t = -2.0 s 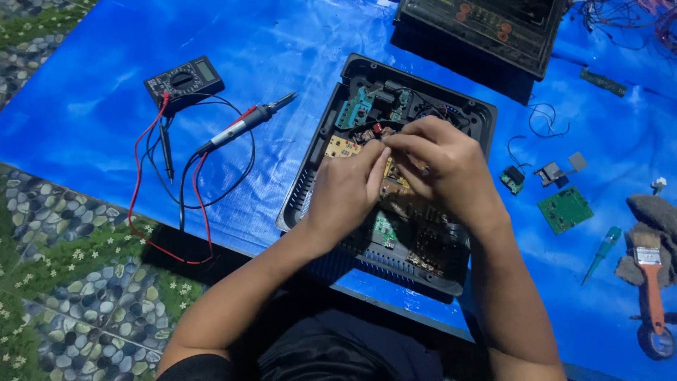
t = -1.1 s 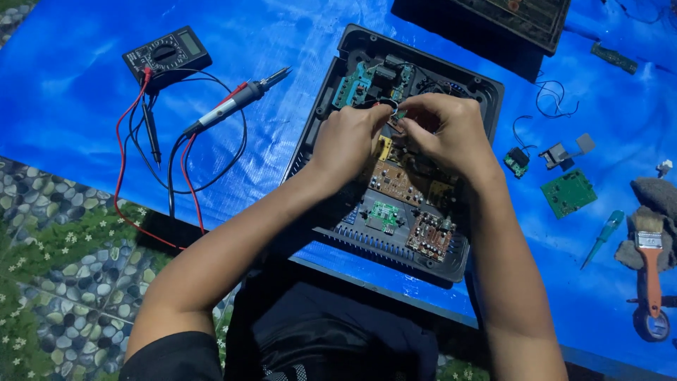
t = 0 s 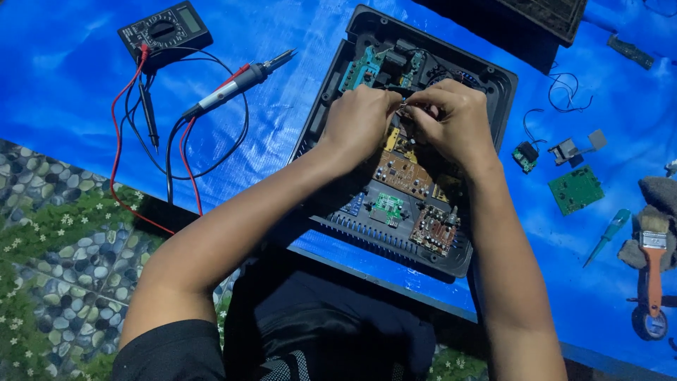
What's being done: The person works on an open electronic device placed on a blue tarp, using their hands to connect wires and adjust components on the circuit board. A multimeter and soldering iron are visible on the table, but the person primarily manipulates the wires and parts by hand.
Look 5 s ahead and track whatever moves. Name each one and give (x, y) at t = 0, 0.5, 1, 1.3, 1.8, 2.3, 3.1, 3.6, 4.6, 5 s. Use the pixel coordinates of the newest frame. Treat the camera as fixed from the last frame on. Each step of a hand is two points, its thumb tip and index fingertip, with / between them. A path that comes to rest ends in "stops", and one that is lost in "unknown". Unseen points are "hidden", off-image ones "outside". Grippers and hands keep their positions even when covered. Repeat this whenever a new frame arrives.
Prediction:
thin white wires: (404, 104) (403, 107) (401, 105) (401, 105) (400, 106) (392, 99) (387, 108) (390, 108) (394, 113) (396, 111)
left hand: (387, 106)/(393, 107) (387, 104)/(393, 109) (389, 99)/(395, 103) (389, 97)/(393, 105) (391, 98)/(394, 103) (381, 99)/(380, 97) (366, 99)/(366, 93) (380, 107)/(378, 98) (368, 105)/(370, 97) (382, 112)/(383, 105)
right hand: (417, 105)/(412, 99) (415, 107)/(410, 99) (412, 108)/(406, 101) (413, 107)/(408, 101) (411, 107)/(407, 101) (402, 108)/(400, 102) (403, 110)/(403, 105) (402, 112)/(401, 107) (413, 114)/(417, 108) (407, 115)/(410, 107)

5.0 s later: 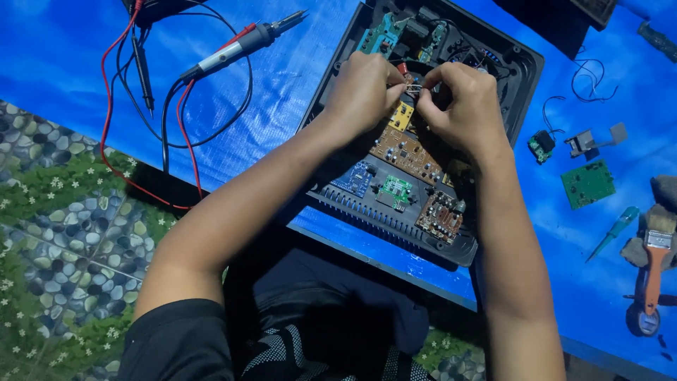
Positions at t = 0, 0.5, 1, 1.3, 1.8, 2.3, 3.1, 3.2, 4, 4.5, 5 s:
thin white wires: (414, 89) (411, 84) (412, 82) (407, 81) (401, 82) (398, 89) (400, 86) (400, 86) (397, 90) (393, 100) (392, 100)
left hand: (399, 89)/(400, 81) (389, 70)/(394, 65) (341, 55)/(336, 47) (320, 122)/(320, 117) (292, 122)/(297, 116) (287, 123)/(297, 117) stops
right hand: (426, 94)/(431, 86) (426, 87)/(429, 86) (423, 87)/(427, 86) (419, 84)/(422, 82) (413, 83)/(419, 82) (411, 91)/(410, 83) (408, 87)/(411, 84) (407, 88)/(410, 84) (404, 95)/(405, 86) (398, 101)/(400, 94) (395, 102)/(400, 97)

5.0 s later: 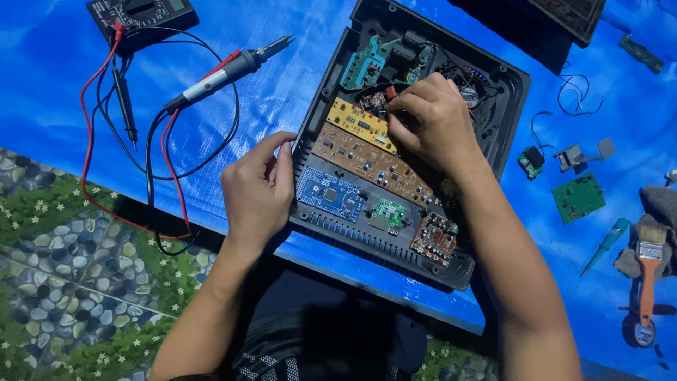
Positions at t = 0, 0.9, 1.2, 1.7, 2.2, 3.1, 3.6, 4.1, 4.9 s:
thin white wires: (385, 110) (383, 114) (383, 114) (388, 114) (386, 112) (386, 113) (384, 116) (385, 115) (394, 99)
left hand: (282, 147)/(295, 138) (284, 150)/(291, 135) (284, 150)/(292, 135) (283, 150)/(292, 134) (281, 149)/(295, 139) (283, 150)/(296, 138) (282, 150)/(297, 140) (283, 151)/(296, 140) (342, 117)/(355, 97)
right hand: (389, 113)/(393, 108) (389, 115)/(392, 113) (385, 117)/(391, 111) (397, 122)/(395, 105) (398, 119)/(393, 115) (396, 113)/(393, 109) (393, 117)/(391, 111) (393, 115)/(395, 111) (403, 101)/(403, 99)

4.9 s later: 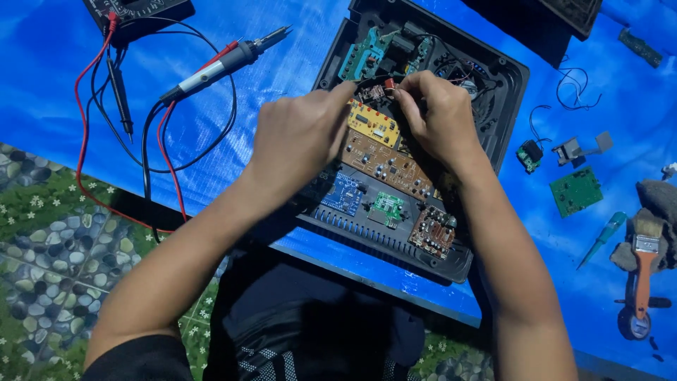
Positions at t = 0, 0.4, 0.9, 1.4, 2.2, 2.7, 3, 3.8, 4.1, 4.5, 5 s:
left hand: (340, 108)/(352, 87) (357, 100)/(360, 89) (358, 108)/(365, 89) (358, 108)/(361, 94) (352, 105)/(345, 113) (353, 105)/(346, 112) (353, 105)/(345, 113) (365, 104)/(366, 92) (366, 100)/(358, 105) stops
right hand: (402, 92)/(402, 90) (398, 90)/(405, 85) (395, 89)/(403, 89) (394, 89)/(399, 87) (391, 91)/(393, 85) (390, 90)/(394, 86) (391, 89)/(393, 87) (391, 93)/(390, 88) (393, 94)/(390, 87) (390, 96)/(390, 87) (395, 105)/(388, 93)

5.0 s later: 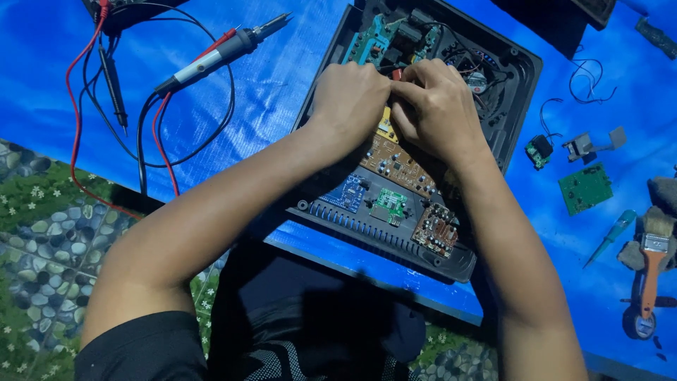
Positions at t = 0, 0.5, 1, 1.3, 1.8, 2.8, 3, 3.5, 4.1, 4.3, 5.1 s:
left hand: (369, 94)/(362, 101) (370, 92)/(364, 98) (346, 98)/(352, 74) (300, 125)/(315, 90) (221, 184)/(228, 156) (347, 113)/(358, 67) (350, 95)/(352, 82) (351, 112)/(357, 91) (352, 103)/(353, 89) (351, 96)/(346, 98) (355, 98)/(351, 98)
right hand: (398, 99)/(392, 87) (397, 98)/(393, 86) (406, 97)/(395, 84) (402, 96)/(393, 83) (403, 92)/(393, 79) (410, 90)/(409, 73) (411, 89)/(411, 72) (411, 99)/(407, 91) (406, 93)/(404, 86) (408, 95)/(408, 83) (407, 93)/(409, 83)

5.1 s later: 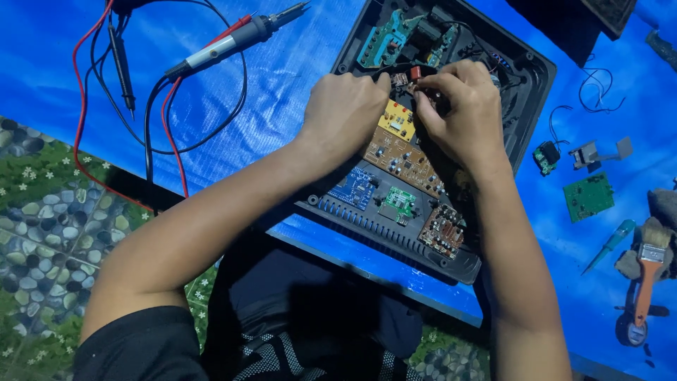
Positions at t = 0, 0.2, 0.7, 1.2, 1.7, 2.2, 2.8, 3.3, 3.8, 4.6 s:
thin white wires: (414, 89) (414, 90) (415, 91) (418, 95) (420, 97) stops
left hand: (370, 95)/(365, 94) (369, 95)/(365, 96) (369, 96)/(363, 99) (372, 98)/(365, 101) (372, 100)/(365, 105) (370, 99)/(364, 105) (371, 97)/(365, 104) (371, 97)/(371, 88) (373, 99)/(366, 106) (372, 99)/(376, 78)
right hand: (423, 94)/(425, 84) (424, 98)/(429, 85) (426, 97)/(430, 83) (422, 104)/(430, 81) (425, 109)/(430, 83) (437, 106)/(432, 81) (435, 100)/(428, 83) (432, 101)/(429, 83) stops

